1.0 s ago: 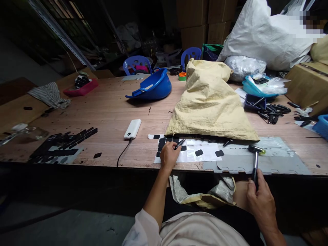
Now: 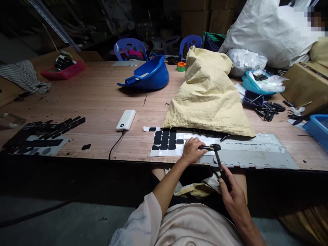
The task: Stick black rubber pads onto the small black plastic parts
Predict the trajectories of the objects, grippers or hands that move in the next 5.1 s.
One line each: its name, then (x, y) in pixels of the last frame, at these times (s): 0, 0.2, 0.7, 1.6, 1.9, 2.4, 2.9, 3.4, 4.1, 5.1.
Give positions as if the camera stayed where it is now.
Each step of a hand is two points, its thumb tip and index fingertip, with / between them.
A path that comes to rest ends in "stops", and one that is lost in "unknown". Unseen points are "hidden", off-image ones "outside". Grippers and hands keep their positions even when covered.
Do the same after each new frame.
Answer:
small mallet with black handle: (220, 165) (219, 164) (218, 164) (247, 160) (247, 160) (247, 160) (248, 161) (228, 166) (217, 167) hidden
small black plastic part: (206, 148) (205, 148) (205, 147) (205, 176) hidden hidden hidden hidden hidden hidden
small black plastic part: hidden hidden hidden hidden hidden (208, 134) (205, 150) (205, 151) (203, 150) (204, 165)
left hand: (206, 150)/(206, 147) (206, 151)/(206, 147) (205, 150)/(206, 147) (200, 177)/(201, 172) (199, 177)/(200, 174) (212, 137)/(210, 136) (204, 153)/(204, 149) (205, 153)/(205, 150) (204, 153)/(205, 150) (207, 167)/(207, 166)
right hand: (221, 179)/(222, 164) (219, 178)/(220, 163) (221, 177)/(220, 163) (244, 172)/(249, 161) unknown

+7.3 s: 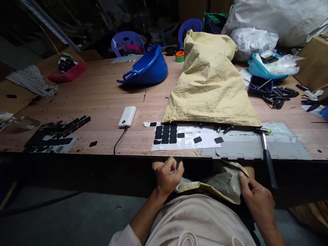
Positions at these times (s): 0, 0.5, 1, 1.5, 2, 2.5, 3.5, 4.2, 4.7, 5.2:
small mallet with black handle: (266, 152) (266, 152) (266, 152) (266, 151) (273, 158) (219, 158) (219, 157) (228, 156) (250, 155) (249, 155)
small black plastic part: hidden (200, 125) (200, 130) (209, 142) (209, 142) (207, 142) (209, 141) (210, 141) (210, 140) (210, 147)
left hand: (180, 162)/(174, 172) (203, 125)/(198, 123) (200, 133)/(198, 131) (207, 145)/(208, 141) (207, 145)/(208, 141) (207, 145)/(209, 140) (208, 144)/(210, 141) (208, 144)/(209, 141) (204, 137)/(202, 145) (205, 146)/(204, 152)
right hand: (239, 174)/(240, 183) (258, 173)/(262, 186) (270, 168)/(270, 171) (262, 163)/(269, 168) (262, 173)/(264, 162) (220, 168)/(218, 158) (219, 168)/(218, 157) (226, 167)/(226, 157) (243, 160)/(251, 153) (242, 160)/(249, 152)

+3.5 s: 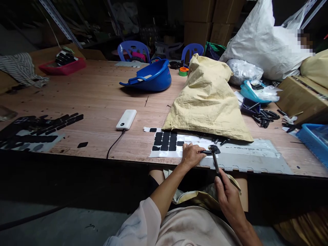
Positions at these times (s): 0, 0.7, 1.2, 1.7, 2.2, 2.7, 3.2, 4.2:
small mallet with black handle: (216, 167) (224, 167) (242, 167) (242, 167) (241, 166) (240, 166) (240, 165) (246, 172)
small black plastic part: hidden hidden hidden hidden (222, 142) (221, 142) (220, 142) (206, 155)
left hand: (205, 154)/(207, 152) (205, 154)/(206, 152) (202, 147)/(200, 155) (204, 155)/(202, 162) (190, 181)/(193, 177) (220, 146)/(220, 144) (216, 145)/(216, 145) (207, 157)/(206, 153)
right hand: (216, 178)/(214, 168) (222, 178)/(222, 168) (237, 172)/(243, 165) (235, 172)/(241, 165) (235, 171)/(240, 165) (235, 172)/(239, 165) (234, 172)/(239, 165) (237, 182)/(241, 171)

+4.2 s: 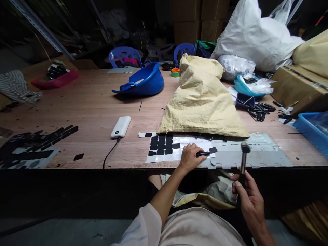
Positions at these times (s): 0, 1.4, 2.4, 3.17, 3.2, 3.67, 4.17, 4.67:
small mallet with black handle: (242, 169) (224, 171) (236, 163) (234, 163) (234, 163) (234, 163) (237, 168) (214, 175)
small black plastic part: (203, 154) (203, 155) (206, 186) hidden hidden hidden hidden hidden
small black plastic part: hidden hidden hidden (216, 138) (215, 138) (205, 150) (203, 154) (200, 155)
left hand: (204, 157)/(203, 152) (204, 159)/(203, 155) (205, 189)/(205, 185) (217, 140)/(214, 136) (216, 139)/(214, 136) (202, 153)/(203, 150) (204, 157)/(203, 153) (202, 159)/(202, 156)
right hand: (235, 180)/(239, 167) (220, 182)/(222, 168) (228, 170)/(237, 160) (229, 170)/(236, 160) (229, 170)/(236, 160) (228, 171)/(236, 161) (230, 177)/(240, 166) (216, 191)/(216, 174)

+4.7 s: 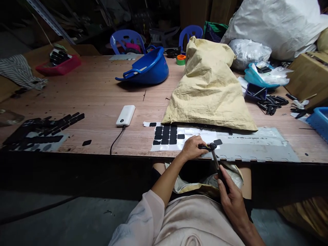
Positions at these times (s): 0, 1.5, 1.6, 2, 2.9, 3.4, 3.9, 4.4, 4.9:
small mallet with black handle: (218, 166) hidden (240, 159) (241, 159) (240, 158) (241, 157) (238, 167) (219, 167) (221, 167)
small black plastic part: hidden hidden hidden hidden (190, 129) (209, 148) stops
left hand: (207, 151)/(206, 148) (207, 150)/(206, 148) (208, 150)/(207, 149) (207, 168)/(208, 163) (191, 131)/(191, 129) (209, 152)/(208, 146) stops

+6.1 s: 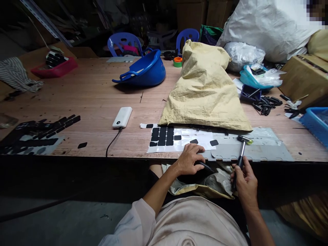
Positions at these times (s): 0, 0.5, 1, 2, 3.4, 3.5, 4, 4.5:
small mallet with black handle: (240, 158) (240, 157) (241, 157) (239, 171) (234, 161) (240, 160) stops
small black plastic part: hidden (189, 126) (188, 127) (207, 147) (206, 147) (206, 147) (206, 161) hidden
left hand: (203, 168)/(205, 165) (191, 126)/(190, 125) (189, 130)/(188, 130) (203, 151)/(203, 147) (204, 150)/(204, 148) (205, 150)/(204, 148) (206, 162)/(205, 161) (198, 138)/(197, 136)
right hand: (234, 163)/(242, 156) (234, 163)/(242, 156) (234, 164)/(243, 156) (235, 176)/(241, 162) (230, 163)/(235, 153) (234, 162)/(241, 153) (236, 160)/(244, 151) (236, 160)/(244, 152)

